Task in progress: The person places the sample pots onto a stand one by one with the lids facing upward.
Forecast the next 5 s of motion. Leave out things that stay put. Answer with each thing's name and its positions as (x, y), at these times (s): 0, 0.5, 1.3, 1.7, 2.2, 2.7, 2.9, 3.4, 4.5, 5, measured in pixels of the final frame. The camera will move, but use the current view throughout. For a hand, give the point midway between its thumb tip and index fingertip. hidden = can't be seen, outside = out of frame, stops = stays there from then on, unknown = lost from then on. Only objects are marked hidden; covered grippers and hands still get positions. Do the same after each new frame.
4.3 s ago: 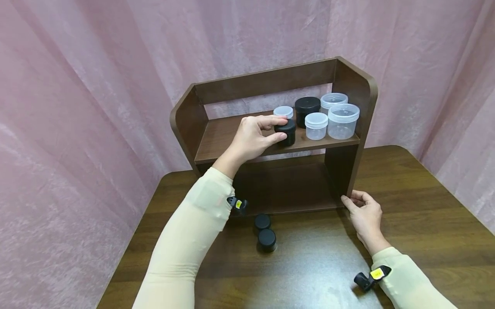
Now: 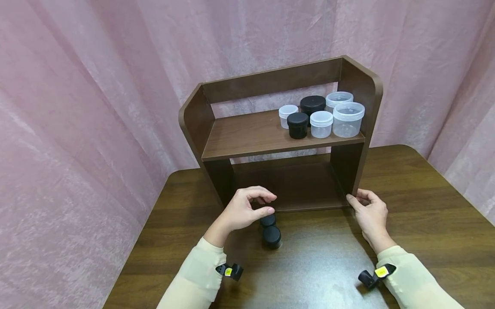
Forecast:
small black sample pot: (268, 221) (268, 221) (267, 219) (263, 220) (261, 220) (259, 220) (259, 221) (258, 220) (257, 216) (255, 212)
left hand: (272, 205) (262, 215) (266, 218) (261, 219) (260, 218) (260, 219) (260, 220) (259, 217) (256, 210) (255, 207)

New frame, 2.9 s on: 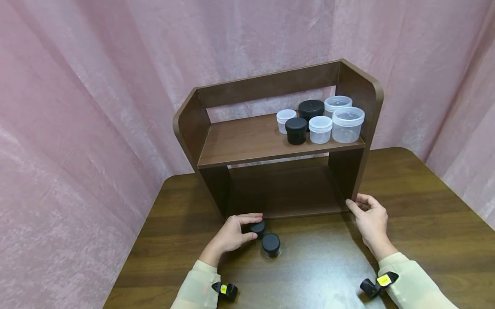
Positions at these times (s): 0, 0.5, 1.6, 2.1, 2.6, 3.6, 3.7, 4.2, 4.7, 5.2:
small black sample pot: (258, 229) (257, 229) (256, 225) (255, 221) (256, 216) (256, 172) (257, 165) (262, 135) (264, 126) (264, 125)
left hand: (258, 226) (257, 224) (254, 217) (253, 214) (253, 211) (252, 169) (252, 161) (260, 130) (264, 119) (265, 121)

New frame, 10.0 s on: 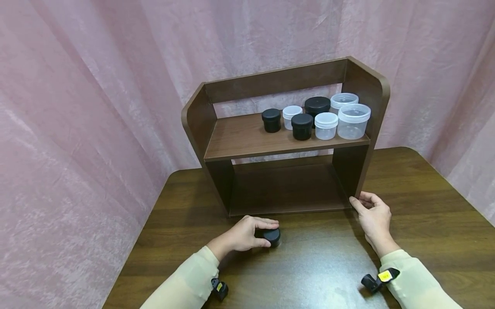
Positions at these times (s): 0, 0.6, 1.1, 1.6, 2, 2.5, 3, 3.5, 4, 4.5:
small black sample pot: (271, 237) (272, 234) (272, 234) (273, 229) (275, 227) (276, 221) (275, 203) (273, 167) (275, 138) (279, 135)
left hand: (272, 234) (272, 232) (273, 232) (275, 229) (275, 226) (275, 218) (271, 202) (270, 167) (276, 135) (280, 132)

